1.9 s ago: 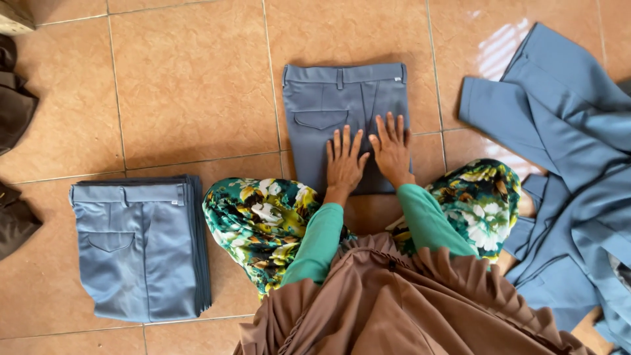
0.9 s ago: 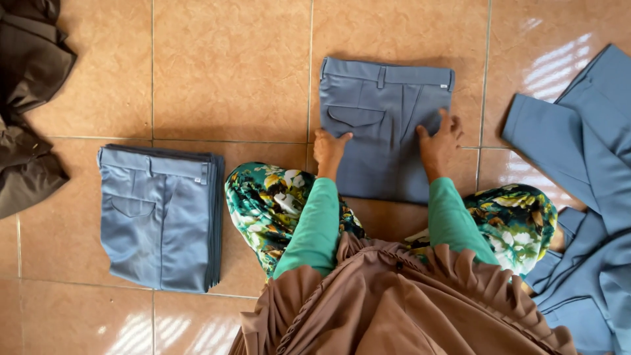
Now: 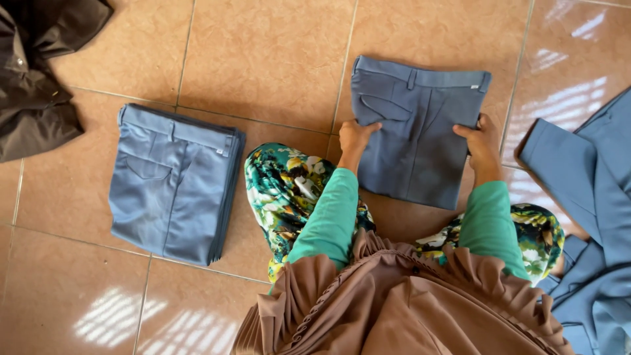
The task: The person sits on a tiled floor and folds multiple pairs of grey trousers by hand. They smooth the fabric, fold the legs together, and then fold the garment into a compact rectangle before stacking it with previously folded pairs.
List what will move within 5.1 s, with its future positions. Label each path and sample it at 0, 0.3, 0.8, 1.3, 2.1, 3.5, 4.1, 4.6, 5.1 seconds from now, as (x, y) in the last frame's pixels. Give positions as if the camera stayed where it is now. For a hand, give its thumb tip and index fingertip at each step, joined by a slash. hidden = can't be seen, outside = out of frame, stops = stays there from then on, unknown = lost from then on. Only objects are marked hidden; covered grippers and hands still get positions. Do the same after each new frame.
grey-blue trousers: (416, 131) (378, 106) (181, 148) (181, 178) (159, 188) stops
left hand: (380, 127)/(359, 126) (332, 97)/(321, 94) (137, 149)/(116, 150) (146, 188)/(121, 189) (204, 158)/(184, 152) (363, 122)/(352, 104) (425, 142)/(418, 123) (587, 236)/(593, 222) (564, 298)/(572, 285)
right hand: (452, 125)/(467, 113) (416, 100)/(430, 81) (219, 160)/(233, 138) (204, 204)/(234, 173) (202, 152)/(198, 130) (366, 122)/(381, 105) (432, 141)/(449, 128) (590, 241)/(617, 242) (607, 323)/outside

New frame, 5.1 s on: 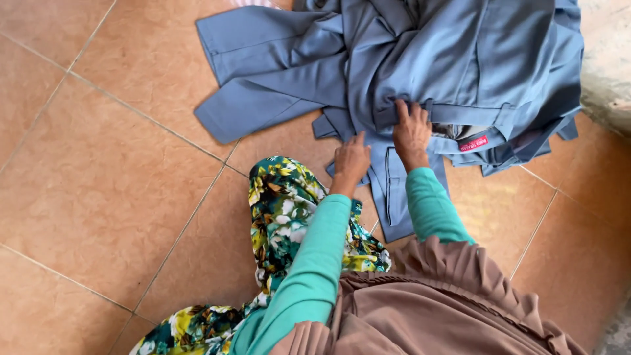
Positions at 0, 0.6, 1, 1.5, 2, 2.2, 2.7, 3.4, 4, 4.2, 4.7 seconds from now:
grey-blue trousers: (473, 64) (427, 82) (430, 80) (414, 79) (390, 99) (391, 101) (378, 99) (260, 123) (204, 170) (208, 166) (215, 161)
left hand: (369, 145)/(362, 131) (317, 138)/(311, 142) (305, 133)/(292, 126) (335, 146)/(318, 129) (254, 123)/(245, 119) (248, 114)/(232, 122) (233, 130)/(212, 114) (129, 246)/(107, 253) (101, 336)/(135, 318) (141, 271)/(171, 259) (147, 270)/(171, 253)
right hand: (399, 122)/(398, 96) (308, 98)/(303, 73) (346, 141)/(333, 126) (324, 85)/(333, 88) (278, 128)/(269, 119) (283, 137)/(272, 129) (322, 157)/(308, 126) (192, 189)/(163, 184) (160, 271)/(144, 277) (171, 267)/(166, 271) (195, 225)/(183, 229)

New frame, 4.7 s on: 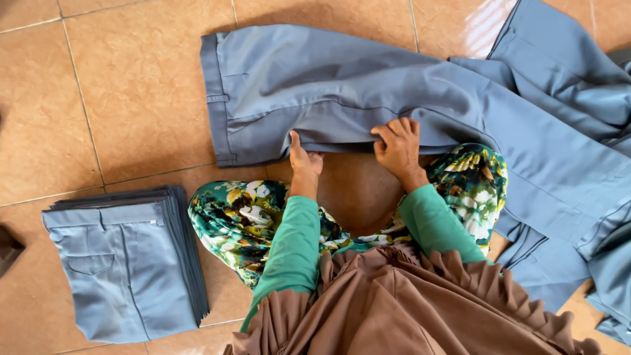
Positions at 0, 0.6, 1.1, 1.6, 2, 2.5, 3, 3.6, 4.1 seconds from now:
grey-blue trousers: (409, 106) (414, 109) (377, 97) (307, 103) (308, 102) (307, 108) (282, 94) (253, 63) (264, 113)
left hand: (290, 133)/(304, 138) (335, 125)/(332, 142) (266, 120)/(268, 135) (237, 146)/(244, 155) (311, 131)/(307, 154) (308, 133)/(305, 151) (239, 111)/(241, 118) (176, 95)/(187, 90) (219, 156)/(224, 166)
right hand: (381, 140)/(374, 134) (378, 157)/(381, 152) (371, 142)/(362, 120) (315, 161)/(303, 151) (367, 135)/(364, 127) (368, 157)/(371, 154) (403, 135)/(399, 128) (428, 70)/(413, 44) (418, 135)/(407, 131)

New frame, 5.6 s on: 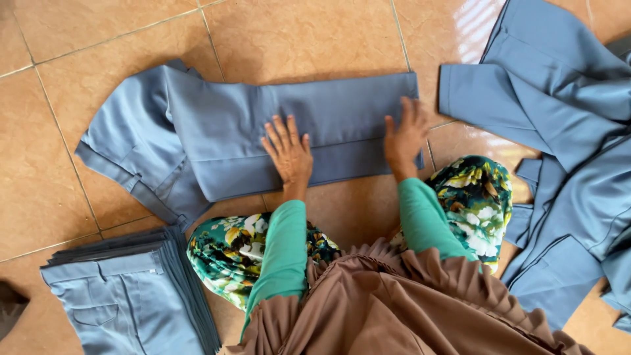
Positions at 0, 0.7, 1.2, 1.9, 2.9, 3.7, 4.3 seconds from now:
grey-blue trousers: (251, 136) (250, 141) (251, 145) (250, 145) (257, 143) (315, 132) (301, 130)
left hand: (307, 133)/(290, 115) (307, 128)/(291, 112) (331, 106)/(322, 85) (338, 142)/(326, 122) (314, 153)/(296, 136) (376, 137)/(374, 127) (386, 144)/(375, 128)
right hand: (387, 120)/(403, 100) (369, 102)/(378, 79) (335, 102)/(333, 82) (345, 129)/(347, 108) (401, 117)/(429, 96) (499, 97)/(494, 72) (376, 94)/(380, 71)

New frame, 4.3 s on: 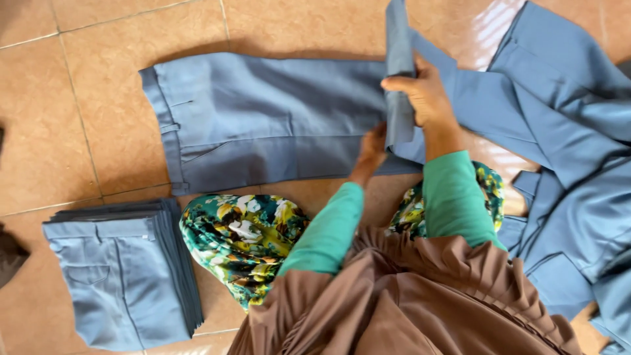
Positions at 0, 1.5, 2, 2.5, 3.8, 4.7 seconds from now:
grey-blue trousers: (311, 118) (293, 128) (291, 129) (297, 126) (293, 127) (332, 130)
left hand: (393, 143)/(384, 127) (348, 123)/(347, 104) (314, 125)/(296, 109) (307, 129)/(303, 112) (320, 106)/(308, 86) (345, 156)/(334, 139)
right hand: (384, 85)/(391, 64) (358, 110)/(368, 89) (412, 108)/(424, 92) (405, 102)/(417, 86) (401, 88)/(412, 67) (450, 122)/(452, 95)

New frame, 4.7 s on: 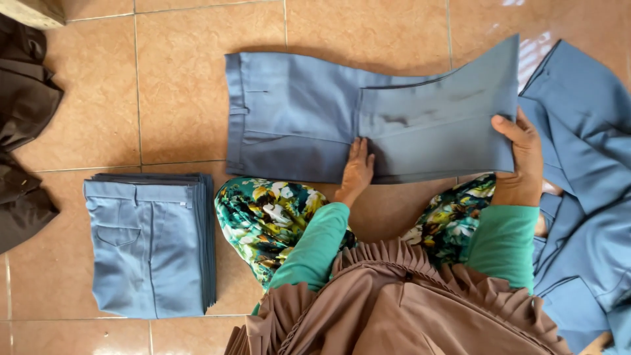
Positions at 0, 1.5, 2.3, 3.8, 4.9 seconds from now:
grey-blue trousers: (370, 123) (363, 125) (343, 127) (367, 119) (363, 117)
left hand: (373, 155)/(365, 138) (311, 153)/(295, 134) (421, 77)/(411, 79) (387, 132)/(387, 112) (364, 138)/(358, 118)
right hand: (494, 118)/(496, 96) (408, 150)/(419, 131) (414, 186)/(423, 190) (402, 122)/(410, 105) (388, 129)/(398, 111)

